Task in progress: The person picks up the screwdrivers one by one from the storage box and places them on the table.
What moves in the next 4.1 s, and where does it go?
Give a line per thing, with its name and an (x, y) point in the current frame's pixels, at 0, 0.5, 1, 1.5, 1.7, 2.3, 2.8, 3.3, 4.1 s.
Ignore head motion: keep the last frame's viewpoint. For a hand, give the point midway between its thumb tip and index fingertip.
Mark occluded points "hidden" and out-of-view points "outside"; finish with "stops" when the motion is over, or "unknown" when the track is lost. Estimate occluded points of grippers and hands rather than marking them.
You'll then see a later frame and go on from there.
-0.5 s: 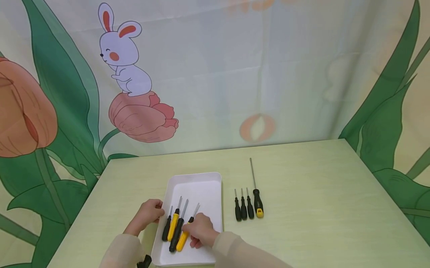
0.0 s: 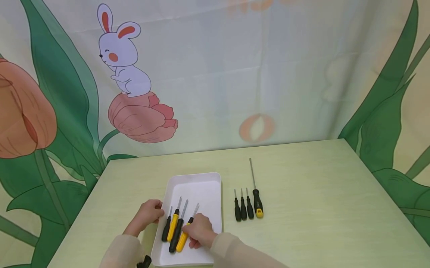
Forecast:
yellow-handled screwdriver: (187, 230) (187, 229) (188, 229) (187, 229) (188, 229) (188, 230) (187, 231) (190, 229) (196, 222)
right hand: (186, 220) (186, 220) (187, 218) (186, 218) (186, 218) (186, 219) (186, 219) (188, 217) (193, 211)

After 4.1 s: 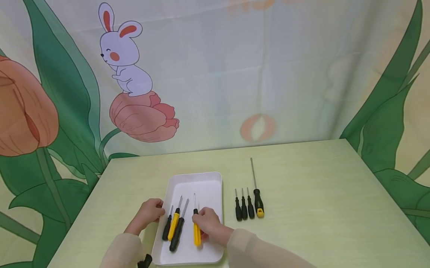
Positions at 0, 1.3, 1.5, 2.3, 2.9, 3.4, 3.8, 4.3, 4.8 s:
yellow-handled screwdriver: (196, 221) (206, 208) (209, 204) (224, 196) (238, 191) (249, 187) (255, 186) (262, 185) (265, 190)
right hand: (194, 210) (201, 198) (204, 196) (218, 188) (230, 183) (239, 180) (245, 179) (251, 179) (254, 182)

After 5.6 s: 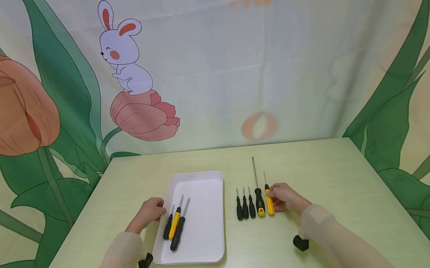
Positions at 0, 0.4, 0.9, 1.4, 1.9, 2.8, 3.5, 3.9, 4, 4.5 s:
right hand: (256, 186) (257, 187) (256, 188) (257, 189) (257, 189) (258, 187) (256, 182) (251, 181) (249, 181) (240, 183)

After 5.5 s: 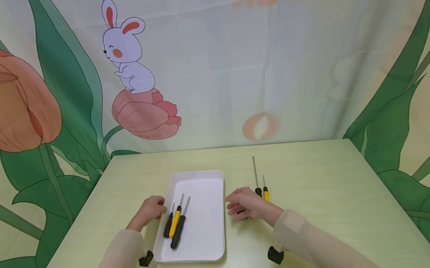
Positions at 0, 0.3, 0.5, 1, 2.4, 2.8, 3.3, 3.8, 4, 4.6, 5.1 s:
right hand: (220, 192) (212, 197) (207, 201) (199, 206) (187, 212) (185, 212) (182, 213) (181, 213) (181, 213) (180, 215) (179, 217)

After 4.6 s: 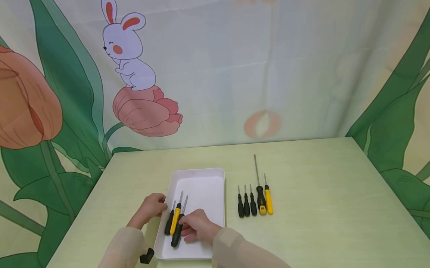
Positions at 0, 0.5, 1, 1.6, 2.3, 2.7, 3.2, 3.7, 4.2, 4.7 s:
large black-handled screwdriver: (180, 222) (179, 224) (178, 225) (178, 226) (180, 225) (181, 223) (186, 219) (188, 216) (191, 213) (196, 211)
right hand: (181, 213) (180, 215) (177, 219) (177, 220) (178, 220) (179, 218) (183, 214) (185, 212) (187, 210) (192, 208)

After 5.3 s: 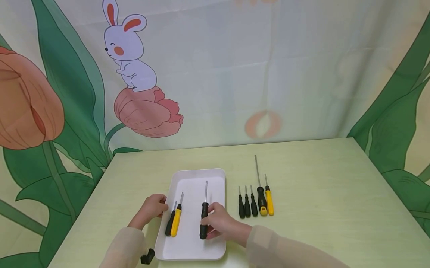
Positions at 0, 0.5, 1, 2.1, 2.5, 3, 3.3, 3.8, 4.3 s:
large black-handled screwdriver: (205, 210) (212, 207) (221, 201) (247, 189) (255, 185) (265, 181) (270, 180) (275, 182) (277, 187)
right hand: (200, 208) (207, 205) (214, 200) (238, 187) (246, 184) (255, 180) (258, 180) (263, 182) (265, 185)

